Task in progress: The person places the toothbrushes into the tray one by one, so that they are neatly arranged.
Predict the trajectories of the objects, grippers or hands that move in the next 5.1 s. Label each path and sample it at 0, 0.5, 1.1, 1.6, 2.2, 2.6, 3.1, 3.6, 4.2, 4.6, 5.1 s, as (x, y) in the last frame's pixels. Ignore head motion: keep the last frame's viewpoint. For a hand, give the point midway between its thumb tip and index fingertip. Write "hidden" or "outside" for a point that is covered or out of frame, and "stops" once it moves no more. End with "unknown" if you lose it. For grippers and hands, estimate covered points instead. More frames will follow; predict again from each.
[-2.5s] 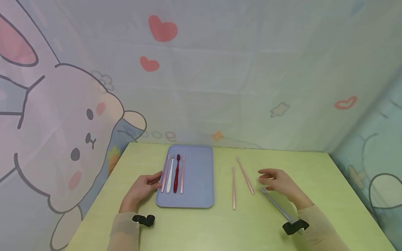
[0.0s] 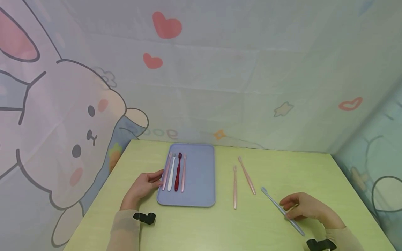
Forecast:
light blue toothbrush: (283, 211) (283, 211) (283, 209) (282, 209) (283, 210) (282, 206) (271, 197) (255, 192) (219, 184) (204, 181) (198, 178)
right hand: (278, 205) (277, 205) (278, 207) (278, 208) (278, 208) (278, 205) (266, 195) (251, 190) (217, 178) (204, 176) (197, 175)

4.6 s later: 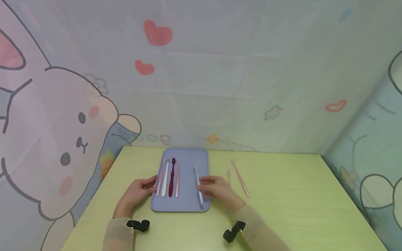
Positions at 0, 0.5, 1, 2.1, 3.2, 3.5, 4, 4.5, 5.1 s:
light blue toothbrush: (199, 185) (192, 182) (187, 180) (182, 178) stops
right hand: (198, 180) (191, 179) (187, 178) (182, 176) (182, 177) (182, 177) (182, 177) (183, 177) (193, 172)

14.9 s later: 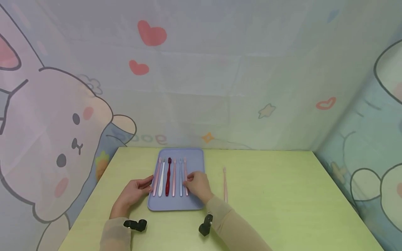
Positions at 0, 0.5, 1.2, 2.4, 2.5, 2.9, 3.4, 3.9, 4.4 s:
pink toothbrush: (225, 188) (225, 188) (225, 188) (225, 188) (225, 188) (225, 189) (226, 188) (226, 187) (213, 177)
right hand: (185, 177) (186, 178) (189, 174) (228, 181) (226, 182) (223, 186) (223, 186) (223, 185) (211, 176)

